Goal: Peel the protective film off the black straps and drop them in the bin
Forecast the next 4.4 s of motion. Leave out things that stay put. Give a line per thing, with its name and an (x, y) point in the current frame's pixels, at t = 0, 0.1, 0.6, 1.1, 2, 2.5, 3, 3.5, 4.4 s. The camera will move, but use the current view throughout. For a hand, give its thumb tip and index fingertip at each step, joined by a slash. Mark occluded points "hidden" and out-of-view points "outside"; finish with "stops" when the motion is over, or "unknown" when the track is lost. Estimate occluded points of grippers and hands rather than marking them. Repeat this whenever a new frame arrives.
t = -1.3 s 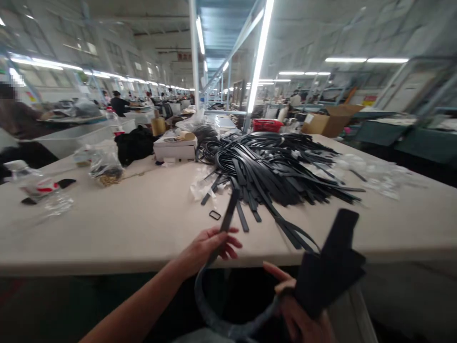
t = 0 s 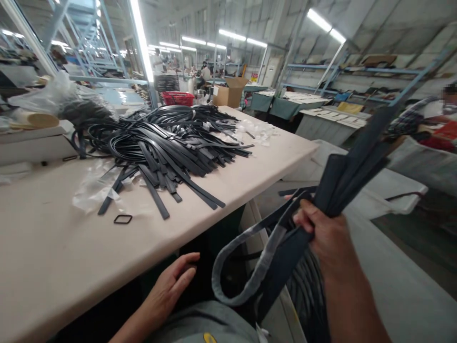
bundle of black straps: (337, 191) (373, 181) (361, 259) (311, 255) (159, 245) (184, 215) (198, 198) (186, 198) (149, 215)
black strap: (225, 286) (236, 259) hidden hidden hidden hidden hidden hidden hidden
clear plastic film sleeve: hidden hidden hidden hidden hidden hidden hidden (111, 219) (136, 272)
left hand: (196, 269)/(201, 258) (191, 267)/(196, 257) (192, 278)/(195, 267) (194, 290)/(199, 279) (136, 263)/(155, 276) (109, 254)/(134, 251) (131, 213)/(136, 199) (109, 241)/(119, 238) (135, 257)/(142, 253)
right hand: (300, 199)/(293, 199) (325, 191)/(320, 194) (347, 245)/(349, 252) unknown

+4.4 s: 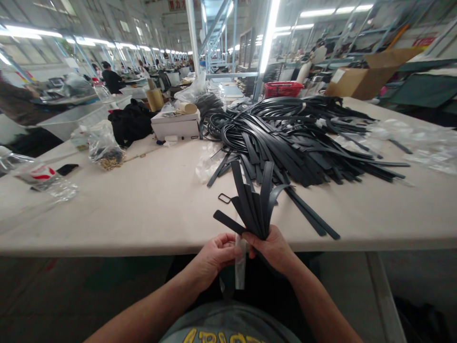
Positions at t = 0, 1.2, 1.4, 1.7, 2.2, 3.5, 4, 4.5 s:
bundle of black straps: (256, 212) (333, 303) (353, 327) (351, 330) (352, 327) hidden hidden (172, 291)
black strap: (228, 223) (284, 292) (297, 307) (296, 308) (299, 306) (287, 268) (262, 272) outside
clear plastic film sleeve: (240, 259) (257, 231) (261, 227) (260, 227) (262, 230) (268, 221) (251, 229) hidden
left hand: (243, 246)/(243, 243) (283, 259)/(279, 265) (289, 264)/(285, 269) (287, 263)/(284, 266) (286, 261)/(282, 266) (305, 291)/(307, 302) (271, 298)/(277, 297) outside

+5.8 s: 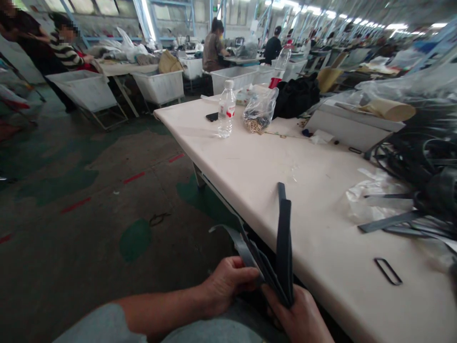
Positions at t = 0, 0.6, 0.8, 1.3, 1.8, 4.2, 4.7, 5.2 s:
bundle of black straps: (281, 267) (300, 263) (331, 283) outside hidden hidden hidden hidden
black strap: (244, 253) (257, 264) (258, 273) (263, 291) (252, 321) hidden hidden hidden
clear plastic film sleeve: (234, 238) (249, 253) (252, 263) (263, 291) (264, 341) hidden hidden hidden
left hand: (256, 263)/(255, 262) (263, 268)/(261, 267) (257, 265)/(257, 265) (232, 237)/(242, 237) (240, 215)/(242, 208) unknown
right hand: (264, 287)/(274, 312) (280, 277)/(278, 291) (290, 293)/(281, 279) outside unknown

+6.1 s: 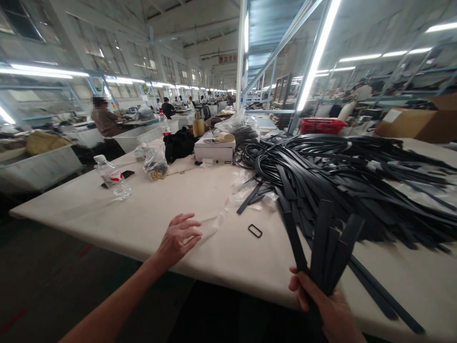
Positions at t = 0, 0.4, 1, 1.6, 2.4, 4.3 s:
bundle of black straps: (327, 259) (268, 248) (272, 224) (277, 218) (276, 221) hidden
black strap: (294, 243) (244, 240) (252, 217) (262, 204) (257, 208) hidden
clear plastic film sleeve: (211, 224) (217, 219) (223, 242) (225, 271) (233, 271) (273, 291)
left hand: (200, 236)/(203, 237) (213, 237)/(213, 226) (239, 272)/(244, 268) (198, 311)/(204, 306) (217, 288)/(216, 291) (286, 304)/(289, 316)
right hand: (295, 271)/(287, 271) (252, 267)/(244, 270) (253, 239)/(251, 242) (259, 230)/(261, 230) (258, 233)/(258, 234) unknown

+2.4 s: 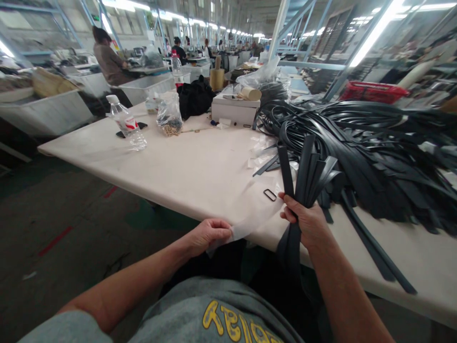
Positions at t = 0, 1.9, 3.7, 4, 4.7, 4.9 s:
bundle of black straps: (306, 186) hidden hidden hidden (256, 248) (250, 250)
black strap: (286, 171) hidden (274, 256) (274, 255) (180, 257) (186, 258)
clear plastic film sleeve: (250, 224) (291, 243) (263, 226) (261, 223) (118, 248) (161, 250)
left hand: (233, 234)/(231, 237) (304, 255)/(301, 263) (313, 330)/(318, 318) (313, 333)/(321, 324) (183, 261)/(184, 257) (188, 252)/(188, 250)

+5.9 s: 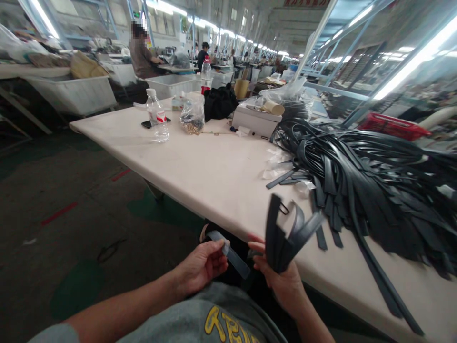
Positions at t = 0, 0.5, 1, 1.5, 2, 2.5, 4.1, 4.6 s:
bundle of black straps: (284, 243) (306, 262) (372, 288) outside hidden hidden hidden hidden
black strap: (230, 253) (224, 257) (224, 284) (340, 316) outside hidden hidden hidden
clear plastic film sleeve: (223, 244) (224, 257) (230, 289) (318, 337) outside hidden hidden hidden
left hand: (223, 241)/(225, 243) (189, 222)/(196, 217) (213, 205)/(216, 200) (330, 328)/(325, 325) outside outside/(307, 327) (331, 286)/(319, 301) (278, 191)/(282, 185)
right hand: (256, 255)/(250, 245) (267, 277)/(261, 281) unknown

